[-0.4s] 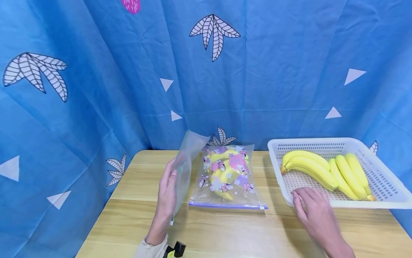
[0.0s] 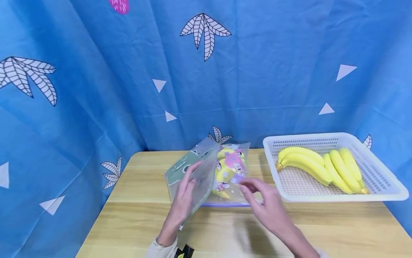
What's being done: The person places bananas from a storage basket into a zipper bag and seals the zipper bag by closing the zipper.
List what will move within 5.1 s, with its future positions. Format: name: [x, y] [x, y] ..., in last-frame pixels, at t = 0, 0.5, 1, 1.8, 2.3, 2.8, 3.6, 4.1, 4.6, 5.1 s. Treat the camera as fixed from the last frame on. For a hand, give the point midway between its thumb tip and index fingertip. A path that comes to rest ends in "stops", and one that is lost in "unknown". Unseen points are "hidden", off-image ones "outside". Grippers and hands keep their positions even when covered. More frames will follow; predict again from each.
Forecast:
clear zipper bag with green print: [193, 176] [204, 178] [210, 178] [208, 184] [210, 182] [209, 183] stops
bunch of yellow bananas: [304, 162] [304, 162] [304, 162] [304, 162] [304, 162] [304, 162] [308, 156] [307, 154] [309, 159] [303, 175]
left hand: [195, 171] [200, 171] [185, 156] [183, 162] [196, 162] [200, 162] stops
right hand: [239, 186] [224, 187] [251, 184] [246, 189] [240, 185] [281, 165] [273, 164] [272, 168] [279, 173] [280, 157]

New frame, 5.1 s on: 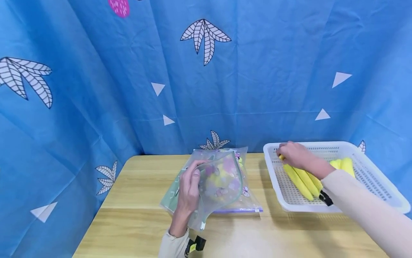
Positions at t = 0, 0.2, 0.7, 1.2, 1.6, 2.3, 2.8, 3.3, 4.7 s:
clear zipper bag with green print: [207, 188] [208, 188] [205, 186] [200, 185] [194, 183] [190, 188] [185, 188] [185, 186] [185, 183]
bunch of yellow bananas: [303, 179] [294, 178] [300, 173] [294, 159] [293, 157] [236, 180] [211, 180] [199, 180] [187, 178]
left hand: [200, 166] [201, 166] [198, 163] [189, 164] [183, 164] [187, 165] [185, 164] [182, 162] [175, 163]
right hand: [279, 161] [285, 155] [303, 152] [308, 151] [310, 154] [260, 164] [223, 169] [202, 179] [189, 187]

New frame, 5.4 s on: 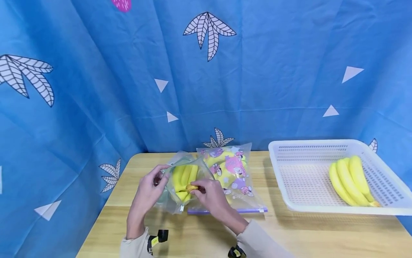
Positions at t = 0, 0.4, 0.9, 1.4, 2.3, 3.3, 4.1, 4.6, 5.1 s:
clear zipper bag with green print: [180, 181] [180, 179] [176, 175] [174, 175] [171, 172] [171, 174] [169, 171] [169, 169] [170, 166]
bunch of yellow bananas: [184, 181] [182, 178] [179, 177] [172, 170] [164, 167] [167, 164] stops
left hand: [166, 172] [167, 169] [171, 189] [163, 208] [161, 207] [160, 208] [162, 196] [163, 188] [161, 182]
right hand: [187, 189] [180, 187] [178, 183] [173, 185] [167, 186] [255, 171] [348, 168] unknown

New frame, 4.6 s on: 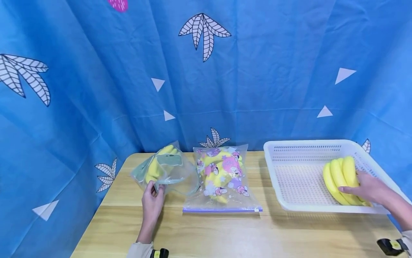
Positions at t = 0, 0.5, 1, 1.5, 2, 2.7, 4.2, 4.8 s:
bunch of yellow bananas: [340, 180] [339, 177] [320, 161] [272, 173] [216, 191] [192, 194] [167, 176] [165, 171]

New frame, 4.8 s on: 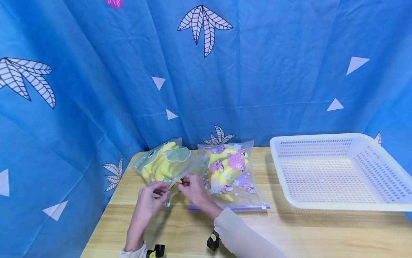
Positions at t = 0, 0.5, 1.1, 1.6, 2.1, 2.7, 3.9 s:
left hand: [166, 191] [156, 199] [159, 206] [159, 207] [158, 209] [155, 210] unknown
right hand: [173, 184] [174, 183] [169, 192] [167, 213] [164, 211] [168, 207] unknown

